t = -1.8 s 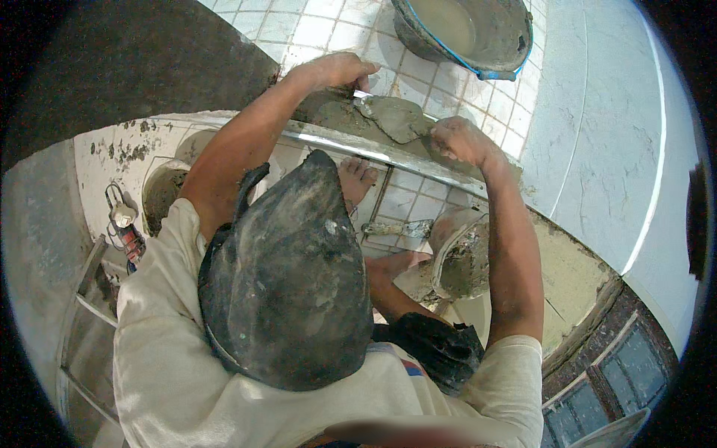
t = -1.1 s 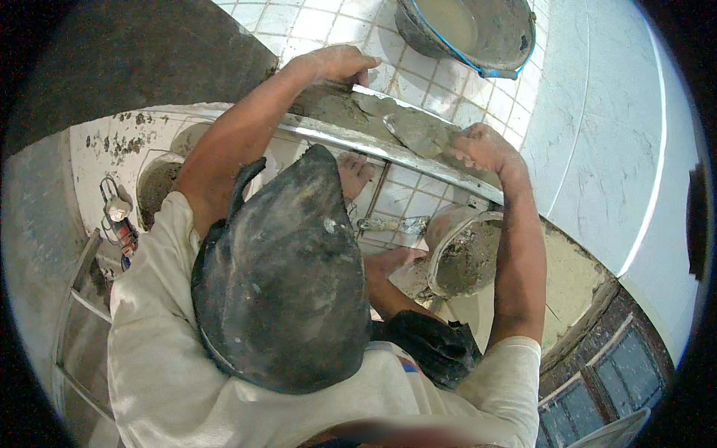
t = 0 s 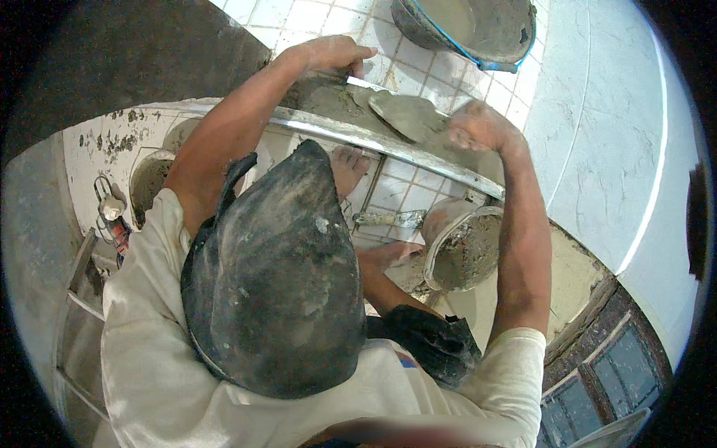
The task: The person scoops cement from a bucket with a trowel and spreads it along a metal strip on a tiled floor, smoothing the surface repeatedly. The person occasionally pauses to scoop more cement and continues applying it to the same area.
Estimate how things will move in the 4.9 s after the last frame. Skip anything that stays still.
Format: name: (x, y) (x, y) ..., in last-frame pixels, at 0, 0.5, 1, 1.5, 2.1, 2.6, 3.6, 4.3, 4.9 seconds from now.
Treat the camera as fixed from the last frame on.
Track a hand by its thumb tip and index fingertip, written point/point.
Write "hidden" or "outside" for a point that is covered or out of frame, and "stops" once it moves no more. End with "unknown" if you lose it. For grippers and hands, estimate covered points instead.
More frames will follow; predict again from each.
cement trowel with wooden handle: (423, 119) (426, 124) (440, 126) (408, 122) (451, 129) (449, 126) (430, 122) (473, 140) (402, 109)
left hand: (377, 55)/(356, 76) (377, 55)/(357, 76) (376, 54)/(359, 73) (373, 54)/(354, 75) (375, 54)/(354, 74) (372, 54)/(354, 73) (372, 53)/(354, 67) (365, 44)/(347, 63) (345, 13)/(353, 27)
right hand: (451, 130)/(457, 132) (461, 138)/(463, 141) (466, 137)/(473, 144) (426, 130)/(437, 132) (469, 143)/(475, 153) (464, 141)/(470, 147) (464, 126)/(471, 136) (499, 149)/(501, 151) (418, 108)/(433, 107)

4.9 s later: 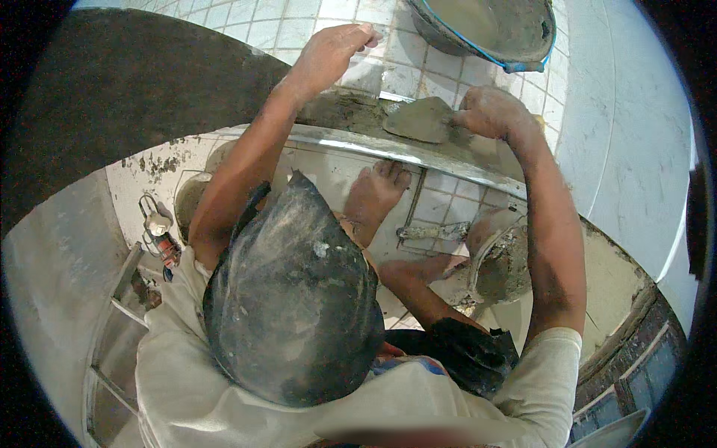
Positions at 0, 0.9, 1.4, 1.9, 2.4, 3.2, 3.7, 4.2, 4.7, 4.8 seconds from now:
cement trowel with wooden handle: (435, 120) (407, 119) (414, 121) (564, 240) (393, 117) (342, 97) (380, 104) (410, 116) (403, 115) (421, 119)
left hand: (361, 29)/(373, 42) (383, 213)/(380, 221) (391, 214)/(388, 221) (356, 189)/(357, 198) (320, 142)/(323, 140) (314, 141)/(318, 138) (325, 141)/(326, 137) (321, 148)/(321, 142) (304, 139)/(312, 138) (305, 139)/(313, 137)
right hand: (451, 117)/(466, 115) (427, 116)/(440, 111) (436, 116)/(452, 118) (578, 292)/(584, 276) (421, 127)/(432, 120) (359, 90)/(374, 84) (401, 98)/(417, 94) (430, 107)/(444, 103) (426, 105)/(434, 100) (446, 115)/(453, 110)

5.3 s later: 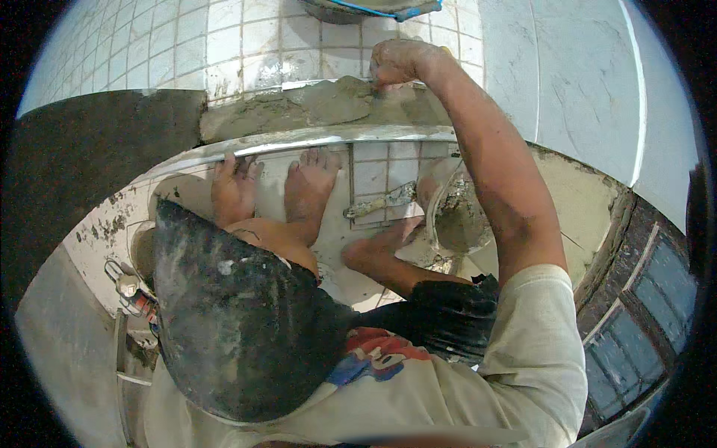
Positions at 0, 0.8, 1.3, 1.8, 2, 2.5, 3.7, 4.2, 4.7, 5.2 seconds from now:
cement trowel with wooden handle: (353, 97) (470, 89) (373, 123) (328, 140) (308, 148) (323, 138) (353, 99) (345, 102) (378, 91) (369, 99)
left hand: (230, 154)/(234, 150) (228, 155)/(234, 151) (254, 102)/(262, 107) (305, 51)/(297, 73) (302, 49)/(295, 73) (301, 48)/(293, 72) (299, 47)/(293, 72) (301, 48)/(292, 72) (302, 48)/(293, 72) (294, 45)/(291, 73)
right hand: (382, 81)/(391, 73) (495, 86)/(500, 87) (388, 142)/(385, 146) (336, 148)/(330, 160) (322, 156)/(318, 166) (336, 144)/(328, 160) (372, 93)/(396, 99) (369, 88)/(386, 81) (405, 86)/(420, 85) (398, 103)/(408, 96)

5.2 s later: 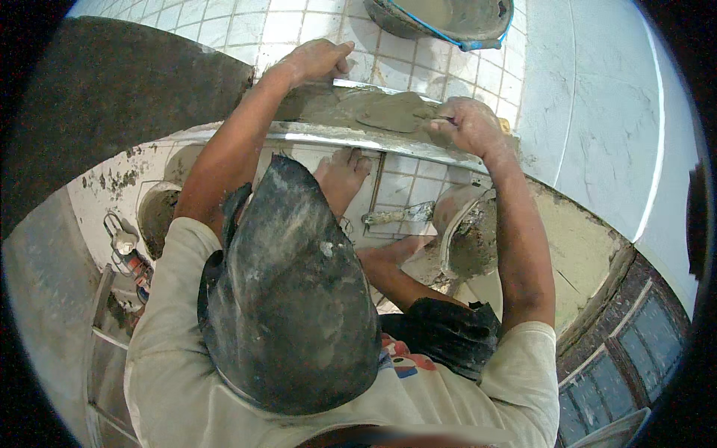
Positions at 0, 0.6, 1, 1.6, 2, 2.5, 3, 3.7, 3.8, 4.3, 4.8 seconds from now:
cement trowel with wooden handle: (411, 114) (449, 110) (434, 109) (461, 121) (542, 189) (495, 236) (492, 231) (485, 235) (489, 231) (476, 239) (508, 254)
nearly empty white cement bucket: (159, 216) (159, 216) (159, 216) (159, 216) (159, 216) (159, 216) (202, 196) (95, 199) (89, 196) (85, 206) (85, 206)
left hand: (352, 46)/(342, 72) (356, 47)/(342, 70) (353, 48)/(339, 71) (353, 52)/(343, 67) (365, 95)/(359, 88) (179, 189)/(177, 179) (181, 231)/(178, 218) (108, 205)/(112, 195) (100, 200)/(103, 190) (129, 198)/(133, 186) (108, 407)/(97, 380)
right hand: (438, 125)/(447, 120) (465, 125)/(474, 123) (457, 122)/(465, 122) (480, 137)/(486, 135) (549, 224)/(553, 216) (492, 258)/(496, 249) (498, 230)/(493, 235) (505, 234)/(496, 238) (497, 235)/(492, 236) (492, 249)/(489, 250) (528, 277)/(533, 278)

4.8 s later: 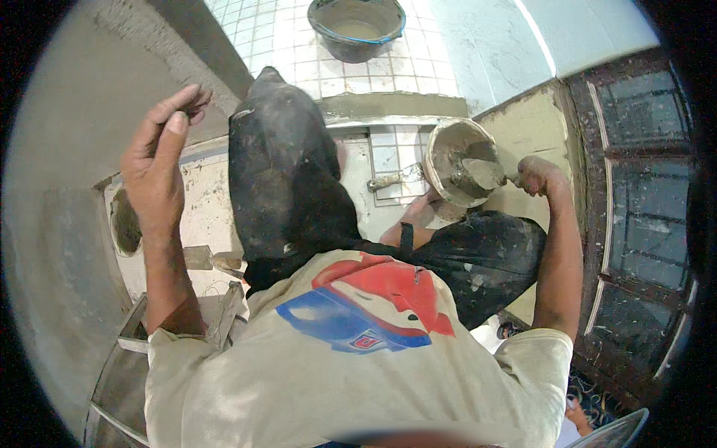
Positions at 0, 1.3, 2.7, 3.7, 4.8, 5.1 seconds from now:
cement trowel with wooden handle: (494, 176) (399, 100) (390, 107) (422, 106) (429, 100) (413, 108)
left hand: (179, 114)/(195, 93) (301, 135)/(329, 109) (339, 78)/(333, 99) (341, 77)/(333, 100) stops
right hand: (521, 184)/(527, 184) (416, 106)/(415, 98) (407, 114)/(406, 108) (442, 106)/(443, 105) (448, 105)/(448, 103) (430, 108)/(427, 103)

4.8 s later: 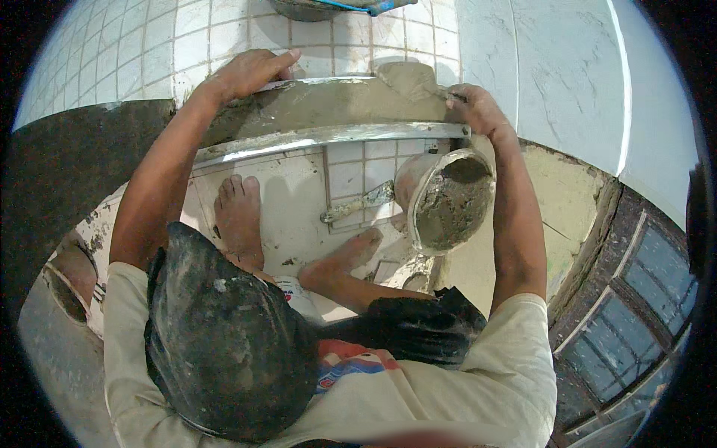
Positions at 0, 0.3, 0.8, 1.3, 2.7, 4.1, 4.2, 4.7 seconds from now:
cement trowel with wooden handle: (421, 84) (398, 97) (417, 77) (424, 93) (372, 68) (379, 101) (357, 102) (471, 238)
left hand: (296, 55)/(278, 80) (297, 53)/(277, 77) (300, 54)/(280, 76) (300, 52)/(279, 78) (272, 65)/(287, 53) (278, 47)/(274, 67) (279, 46)/(276, 66) (270, 45)/(270, 64)
right hand: (448, 100)/(447, 93) (424, 105)/(420, 93) (444, 94)/(444, 86) (446, 109)/(447, 97) (365, 52)/(347, 56) (359, 117)/(375, 125) (341, 123)/(359, 129) (453, 257)/(469, 241)

